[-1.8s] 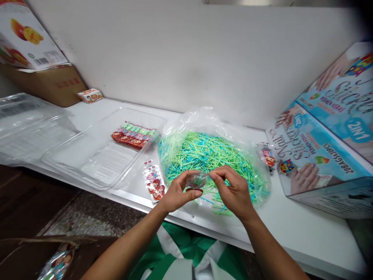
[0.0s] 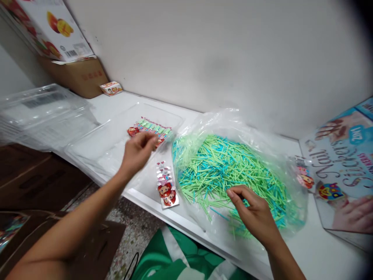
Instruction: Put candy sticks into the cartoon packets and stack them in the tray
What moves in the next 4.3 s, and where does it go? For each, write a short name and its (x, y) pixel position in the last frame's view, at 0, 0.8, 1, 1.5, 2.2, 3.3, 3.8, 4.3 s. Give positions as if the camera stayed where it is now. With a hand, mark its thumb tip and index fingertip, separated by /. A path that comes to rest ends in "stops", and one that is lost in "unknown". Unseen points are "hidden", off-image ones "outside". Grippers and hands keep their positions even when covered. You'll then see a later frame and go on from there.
red cartoon candy packet: (166, 185) (167, 184) (165, 185) (174, 213) (218, 250) (222, 254) (220, 235) (205, 206)
left hand: (156, 141)/(157, 140) (163, 176)/(156, 181) (159, 176)/(156, 179) (167, 200)/(166, 202) (226, 261)/(221, 257) (219, 256)/(218, 256) (223, 239)/(224, 246) (212, 209)/(213, 211)
right hand: (230, 195)/(229, 198) (236, 221)/(233, 226) (237, 222)/(235, 226) (208, 226)/(209, 206) (265, 233)/(257, 227) (235, 212)/(231, 208) (233, 199)/(234, 197) (236, 198)/(233, 196)

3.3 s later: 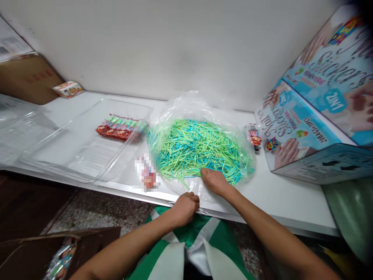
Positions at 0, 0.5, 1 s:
red cartoon candy packet: (199, 211) (191, 193) (175, 174)
left hand: (196, 211)/(195, 213) (192, 194)/(195, 200) (180, 174)/(182, 176)
right hand: (206, 177)/(204, 175) (203, 167)/(205, 166) (203, 165)/(203, 165)

